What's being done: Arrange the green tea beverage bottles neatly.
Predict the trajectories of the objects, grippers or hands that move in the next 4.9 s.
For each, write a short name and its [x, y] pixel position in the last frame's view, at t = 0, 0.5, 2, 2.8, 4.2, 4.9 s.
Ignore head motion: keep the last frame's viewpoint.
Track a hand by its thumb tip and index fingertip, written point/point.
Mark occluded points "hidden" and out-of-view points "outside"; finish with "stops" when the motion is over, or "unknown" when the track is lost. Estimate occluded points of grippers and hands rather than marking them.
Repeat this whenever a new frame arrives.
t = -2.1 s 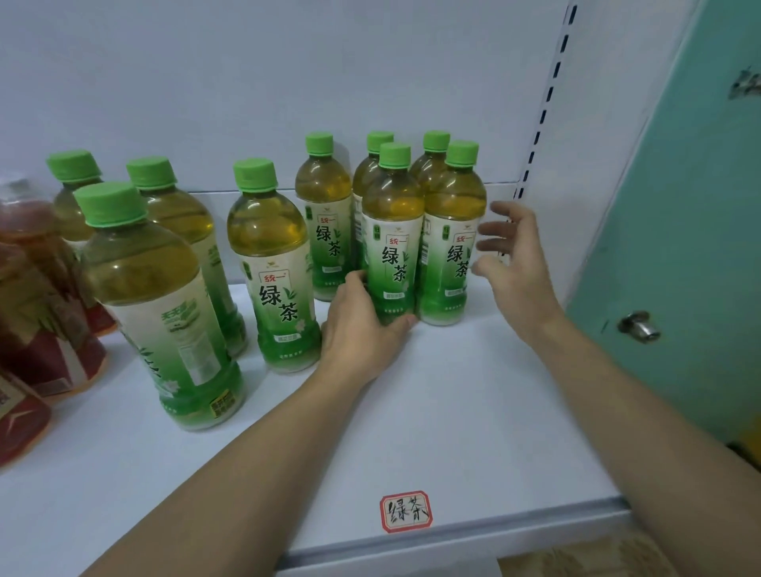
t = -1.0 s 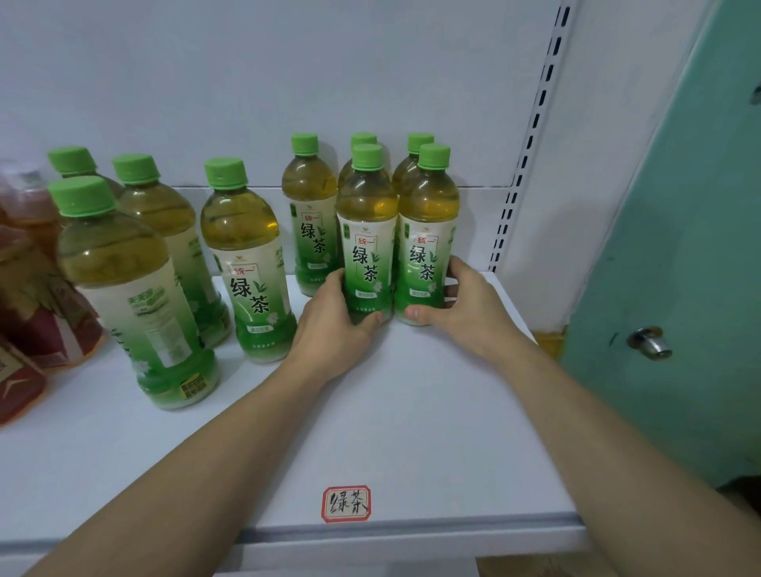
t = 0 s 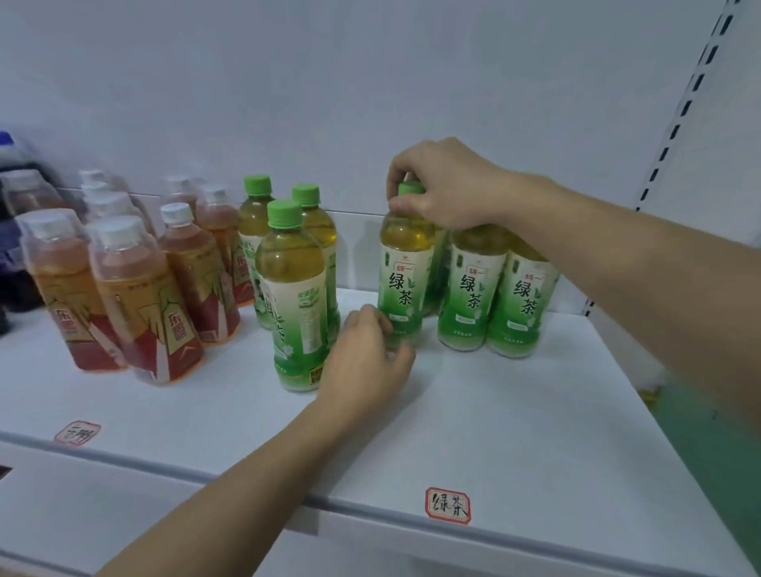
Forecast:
green tea bottle: [294, 297] [294, 297] [294, 297] [371, 301] [541, 304] [513, 312]
green tea bottle: [319, 250] [319, 250] [319, 250] [319, 250] [319, 250] [305, 269]
left hand: [408, 339]/[390, 331] [434, 332]/[399, 287] [425, 357]/[402, 313] [361, 402]/[342, 327] [541, 392]/[499, 340] [296, 343]/[285, 301]
right hand: [385, 202]/[390, 198] [460, 137]/[463, 105] [531, 260]/[573, 215] [354, 217]/[368, 227] [530, 225]/[547, 219] [297, 205]/[309, 201]

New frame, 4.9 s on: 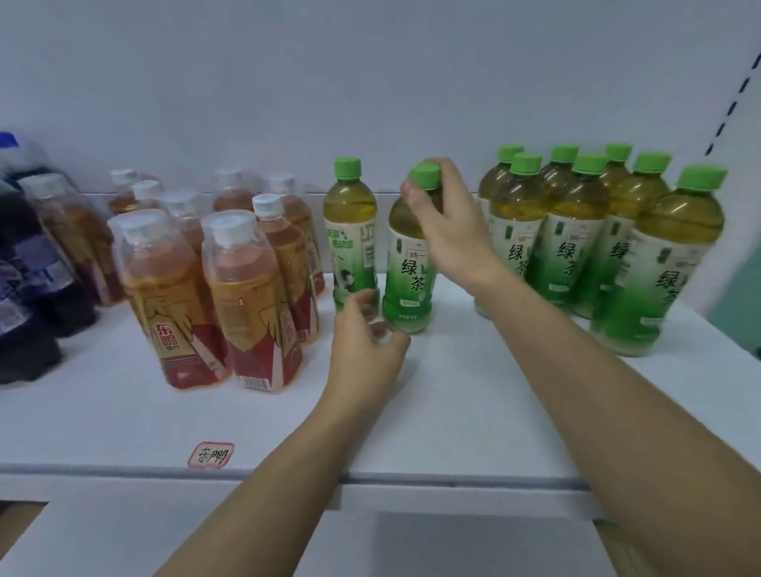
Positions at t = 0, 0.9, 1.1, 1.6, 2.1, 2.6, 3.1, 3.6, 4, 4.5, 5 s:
green tea bottle: [413, 252] [598, 281] [589, 262] [600, 260] stops
green tea bottle: [351, 236] [351, 236] [351, 236] [351, 236] [351, 236] [380, 241] [478, 248] [533, 249] [528, 252] [535, 261] [522, 264]
left hand: [403, 332]/[378, 290] [623, 396]/[573, 328] [601, 352]/[557, 307] [603, 347]/[556, 306] [501, 298]/[469, 303] [392, 340]/[354, 283] [501, 359]/[460, 296] [543, 358]/[507, 286] [542, 349]/[501, 288] [546, 349]/[503, 299] [547, 352]/[498, 298]
right hand: [406, 185]/[410, 181] [599, 202]/[618, 198] [597, 184]/[609, 175] [600, 184]/[594, 174] [435, 181]/[427, 142] [363, 184]/[384, 181] [473, 147]/[472, 157] [533, 153]/[526, 161] [528, 170]/[522, 173] [540, 194]/[533, 198] [602, 151]/[580, 116]

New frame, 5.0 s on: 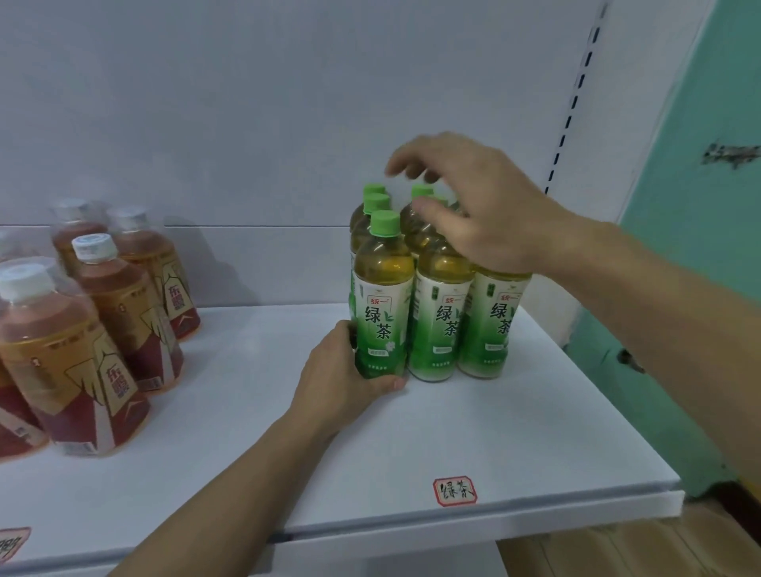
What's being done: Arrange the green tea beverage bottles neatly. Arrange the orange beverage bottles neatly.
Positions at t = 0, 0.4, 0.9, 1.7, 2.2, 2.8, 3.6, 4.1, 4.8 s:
orange drink bottle with clear cup lid: [62, 363] [62, 363] [62, 363] [63, 356] [11, 361] outside stops
orange drink bottle with white cap: [128, 313] [128, 313] [128, 313] [128, 313] [128, 313] [128, 313] [146, 306] [182, 284] [179, 268]
left hand: [407, 381]/[368, 329] [401, 389]/[355, 322] [291, 455]/[276, 411] [1, 433]/outside outside outside [171, 361]/[144, 298] [212, 340]/[195, 304] [226, 350]/[224, 325]
right hand: [414, 201]/[394, 169] [500, 338]/[504, 317] [366, 438]/[355, 421] [20, 407]/[93, 327] outside/[38, 339] outside [155, 257]/[146, 247] [188, 227]/[177, 226] [208, 224]/[208, 221]

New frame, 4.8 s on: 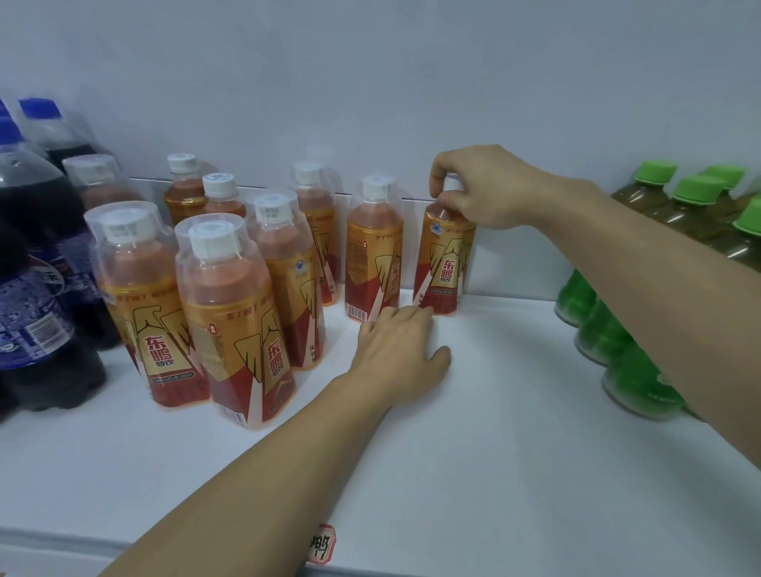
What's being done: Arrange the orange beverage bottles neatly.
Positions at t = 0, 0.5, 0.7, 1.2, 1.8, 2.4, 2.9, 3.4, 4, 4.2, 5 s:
orange drink bottle with clear cup lid: [373, 250] [373, 251] [383, 247] [395, 244] [399, 238] stops
orange drink bottle with clear cup lid: [317, 230] [317, 230] [317, 230] [317, 230] [330, 241] [355, 250] stops
orange drink bottle with clear cup lid: [290, 280] [290, 280] [290, 280] [290, 280] [290, 280] [290, 280] [314, 281] [429, 273] [444, 278] [452, 279] [448, 285]
left hand: [446, 344]/[430, 313] [426, 337]/[418, 322] [412, 327]/[402, 309] [411, 336]/[390, 311] [411, 341]/[385, 314] [413, 340]/[386, 314] [450, 378]/[458, 345] [451, 414]/[473, 392] [422, 348]/[395, 341] [430, 347]/[404, 344] [429, 375]/[411, 364]
right hand: [439, 198]/[437, 195] [367, 225]/[351, 185] [362, 212]/[369, 179] [365, 197]/[380, 160] [307, 216]/[307, 178] [317, 171]/[314, 146] [309, 242]/[333, 189] [432, 220]/[464, 185] [436, 252]/[468, 189] [449, 251]/[470, 200] [430, 220]/[449, 174]

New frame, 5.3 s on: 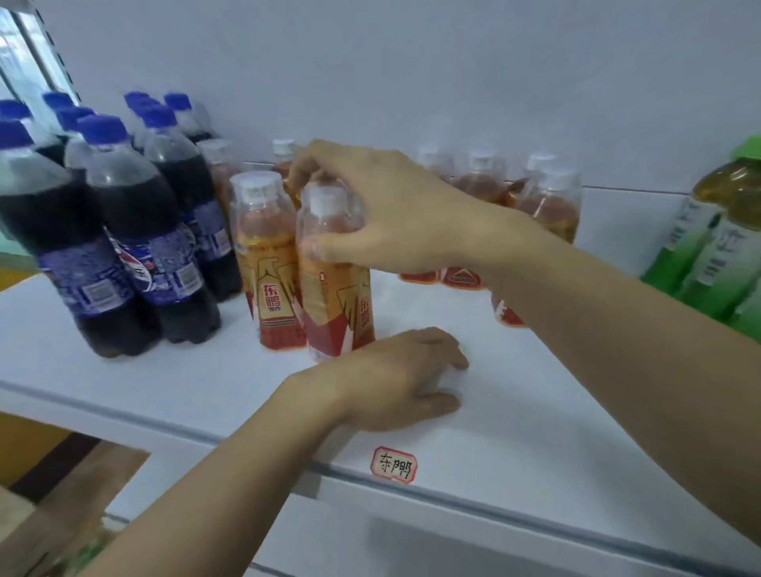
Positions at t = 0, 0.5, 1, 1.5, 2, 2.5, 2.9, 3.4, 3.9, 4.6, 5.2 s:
orange drink bottle with clear cup lid: [269, 264] [269, 264] [269, 264] [269, 264] [355, 228] [405, 235] [406, 244] stops
orange drink bottle with clear cup lid: [334, 276] [440, 212] [474, 240] [424, 238] stops
orange drink bottle with white cap: [336, 208] [336, 208] [336, 208] [336, 208] [336, 208] [336, 208] [302, 229] [358, 265] [548, 274] [539, 280] [515, 303]
left hand: [458, 394]/[469, 359] [427, 318]/[405, 304] [468, 299]/[444, 270] [423, 358]/[432, 324] [332, 338]/[340, 332] [361, 327]/[373, 310] [339, 313]/[318, 318] [360, 326]/[355, 280] [552, 355]/[524, 330] [540, 355]/[504, 318] [318, 308]/[326, 305]
right hand: [307, 237]/[294, 176] [408, 166]/[417, 131] [445, 201]/[461, 162] [239, 211]/[220, 142] [334, 204]/[330, 154] [387, 221]/[384, 175] [290, 179]/[301, 169] [358, 215]/[361, 197] [550, 185]/[546, 176] [535, 214]/[529, 212] [254, 164]/[265, 117]

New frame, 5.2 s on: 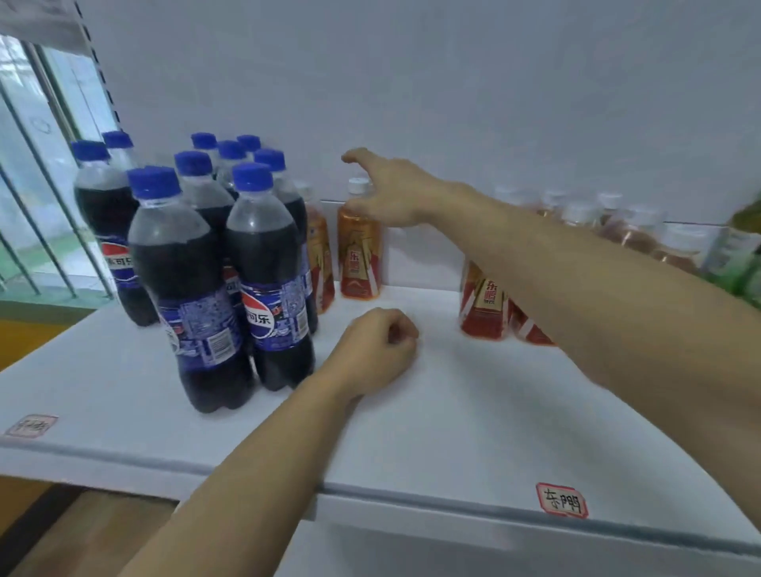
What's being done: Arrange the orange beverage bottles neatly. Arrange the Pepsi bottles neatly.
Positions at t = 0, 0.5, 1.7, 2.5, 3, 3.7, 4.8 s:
orange drink bottle with white cap: [359, 242] [393, 231] [578, 303] [576, 322] stops
orange drink bottle with clear cup lid: [317, 250] [317, 250] [317, 250] [324, 247] [463, 250] [513, 294] [518, 297]
left hand: [408, 344]/[416, 340] [400, 296]/[393, 287] [544, 368]/[514, 334] [411, 379]/[417, 364] [468, 328]/[435, 273] [510, 371]/[469, 318] [390, 413]/[388, 411]
right hand: [343, 203]/[346, 158] [394, 153]/[401, 149] [559, 237]/[573, 232] [317, 231]/[307, 191] [442, 190]/[462, 149] [505, 243]/[523, 189] [524, 420]/[521, 400]

